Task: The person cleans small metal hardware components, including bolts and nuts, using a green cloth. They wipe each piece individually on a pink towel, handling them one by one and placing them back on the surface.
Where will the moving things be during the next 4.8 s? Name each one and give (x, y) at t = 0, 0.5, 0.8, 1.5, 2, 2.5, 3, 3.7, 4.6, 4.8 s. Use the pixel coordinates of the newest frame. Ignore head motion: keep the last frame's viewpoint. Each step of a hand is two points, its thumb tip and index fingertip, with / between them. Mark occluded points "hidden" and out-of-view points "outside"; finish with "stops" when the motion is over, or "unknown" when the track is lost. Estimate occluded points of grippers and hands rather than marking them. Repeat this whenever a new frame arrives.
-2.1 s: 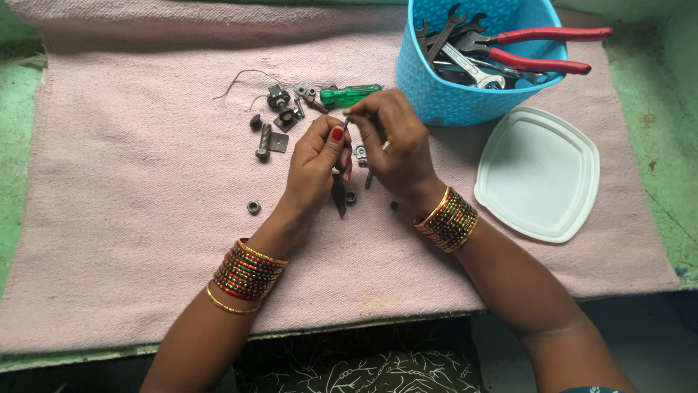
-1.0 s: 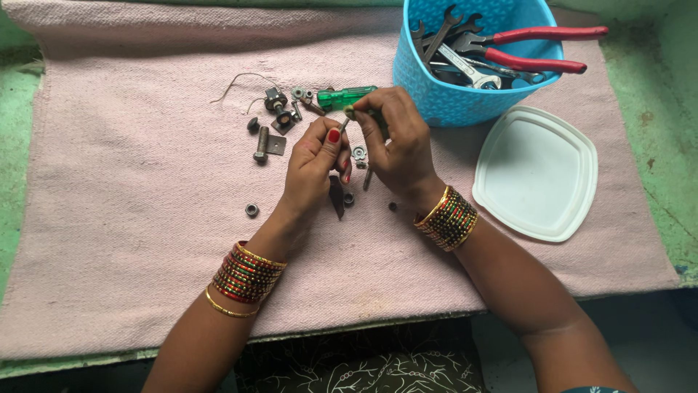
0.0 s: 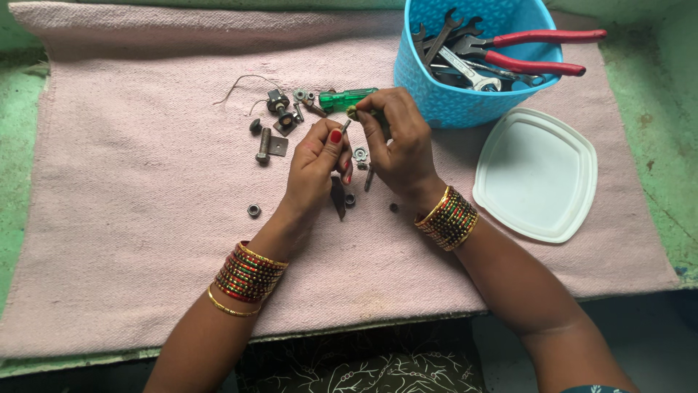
small green cloth: (352, 112) (349, 114) (341, 126) (342, 127) (348, 118) (344, 124) (344, 127) (344, 125) (347, 129) (338, 130)
thin silver bolt: (345, 127) (342, 126) (344, 128) (350, 134) stops
left hand: (337, 131)/(346, 144) (335, 131)/(345, 143) (336, 128)/(346, 140) (349, 139)/(346, 140) (357, 148)/(350, 150) (358, 149)/(348, 152) (356, 145)/(345, 149) (353, 143)/(340, 149) (355, 150)/(346, 155) (348, 142)/(342, 146)
right hand: (362, 113)/(365, 105) (358, 116)/(361, 110) (348, 128)/(352, 119) (350, 129)/(351, 121) (356, 118)/(359, 111) (353, 122)/(353, 114) (355, 126)/(354, 118) (357, 125)/(355, 119) (355, 127)/(356, 119) (350, 134)/(351, 127)

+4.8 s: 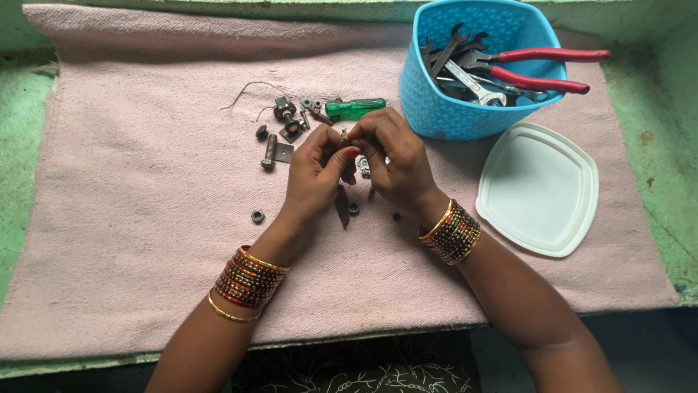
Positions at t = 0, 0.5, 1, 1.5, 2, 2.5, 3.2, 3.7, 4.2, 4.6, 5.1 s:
small green cloth: (346, 136) (353, 130) (352, 127) (343, 136) (351, 134) (351, 138) hidden hidden (366, 126) (360, 135) (363, 124)
thin silver bolt: (354, 144) (355, 139) (345, 135) (338, 128) (347, 134) (346, 135) hidden hidden hidden hidden hidden
left hand: (354, 148)/(348, 152) (358, 148)/(354, 155) (335, 132)/(352, 148) (337, 134)/(352, 147) (350, 143)/(354, 164) (346, 142)/(354, 161) (353, 146)/(358, 154) (454, 101)/(431, 97) (325, 101)/(319, 100) (314, 121)/(328, 96) (337, 124)/(337, 114)
right hand: (357, 140)/(358, 133) (364, 129)/(365, 125) (361, 132)/(366, 125) (355, 144)/(353, 137) (363, 135)/(363, 127) (361, 138)/(361, 129) (354, 147)/(358, 139) (330, 162)/(332, 135) (373, 121)/(374, 118) (368, 129)/(369, 124) (373, 121)/(376, 116)

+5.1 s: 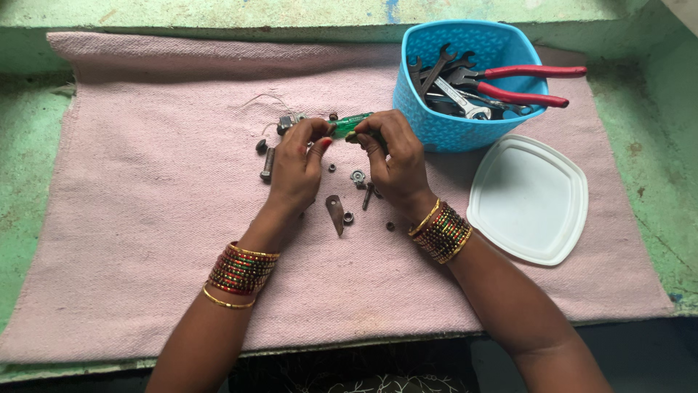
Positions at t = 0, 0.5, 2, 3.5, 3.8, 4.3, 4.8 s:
small green cloth: (352, 136) (339, 137) (372, 137) (371, 138) (341, 138) (373, 137) (343, 137)
left hand: (330, 138)/(330, 129) (340, 141)/(348, 124) (353, 157)/(353, 133) (345, 147)/(356, 125) (339, 140)/(347, 118) (344, 147)/(355, 127) (340, 144)/(350, 126)
right hand: (361, 134)/(363, 129) (348, 145)/(349, 135) (361, 133)/(362, 127) (361, 133)/(359, 125) (350, 146)/(348, 135) (362, 133)/(361, 125) (350, 144)/(349, 132)

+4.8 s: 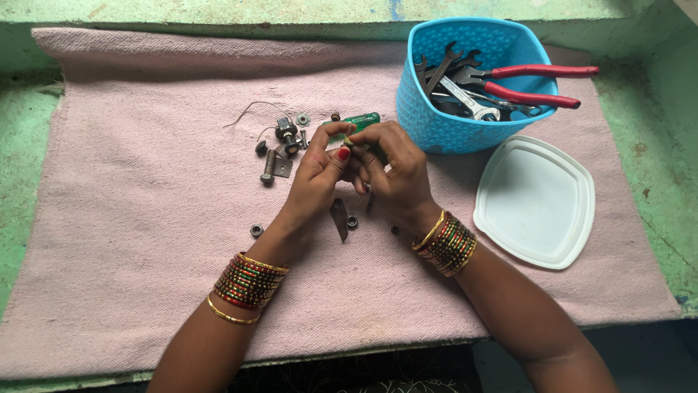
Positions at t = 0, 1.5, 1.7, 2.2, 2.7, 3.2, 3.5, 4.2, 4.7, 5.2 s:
small green cloth: (351, 142) (350, 145) (382, 138) (380, 139) (383, 138) (379, 139) (348, 143) (379, 139) stops
rusty brown bolt: (346, 146) hidden (360, 148) (355, 146) (360, 147) (358, 144) (358, 145) (356, 146) (355, 147) (351, 142)
left hand: (347, 149)/(356, 130) (352, 151)/(354, 132) (360, 160)/(361, 141) (358, 159)/(360, 139) (358, 158)/(364, 140) (355, 155)/(366, 132) (347, 151)/(355, 123) (354, 155)/(364, 127) (351, 157)/(361, 127) (349, 152)/(361, 123)
right hand: (358, 148)/(358, 137) (359, 147)/(358, 138) (372, 134)/(372, 125) (369, 135)/(368, 128) (373, 132)/(372, 125) (367, 137)/(368, 128) (357, 150)/(354, 141) (370, 136)/(370, 127) (367, 138)/(366, 131) (364, 137)/(365, 129)

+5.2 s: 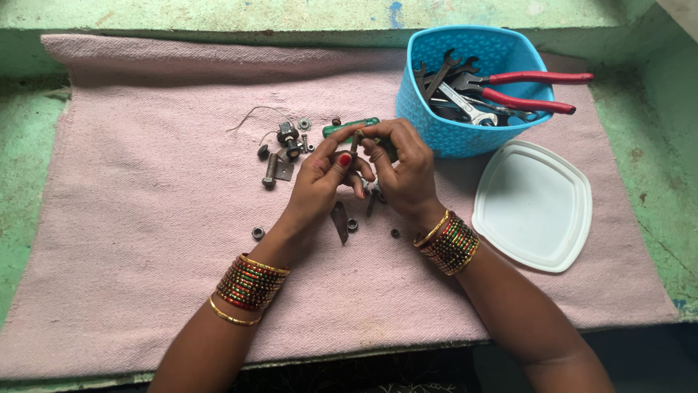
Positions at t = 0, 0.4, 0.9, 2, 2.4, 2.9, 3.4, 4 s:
small green cloth: (380, 143) (353, 148) (377, 142) (352, 147) (385, 140) (377, 140) (377, 141) (391, 132)
left hand: (352, 156)/(364, 127) (354, 157)/(362, 125) (358, 157)/(364, 123) (357, 156)/(360, 121) (352, 153)/(354, 134) (355, 156)/(356, 141) stops
right hand: (367, 141)/(368, 134) (363, 149)/(361, 139) (369, 142)/(366, 131) (361, 149)/(358, 139) (371, 138)/(372, 126) (369, 143)/(365, 125) (368, 141)/(366, 128) (383, 132)/(386, 122)

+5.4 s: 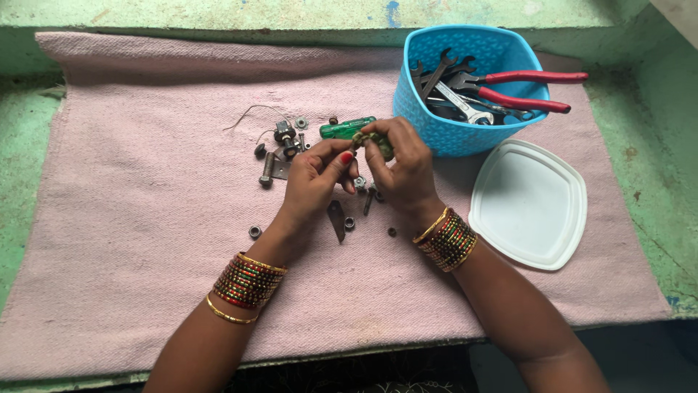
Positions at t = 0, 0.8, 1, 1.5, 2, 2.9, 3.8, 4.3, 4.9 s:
small green cloth: (376, 142) (382, 138) (381, 139) (383, 137) (385, 136) (363, 151) (376, 141) stops
right hand: (369, 139)/(369, 131) (375, 135)/(376, 126) (373, 137)/(375, 126) (376, 135)/(377, 125) (375, 133)/(377, 123) (355, 156)/(355, 142) (367, 141)/(367, 131) stops

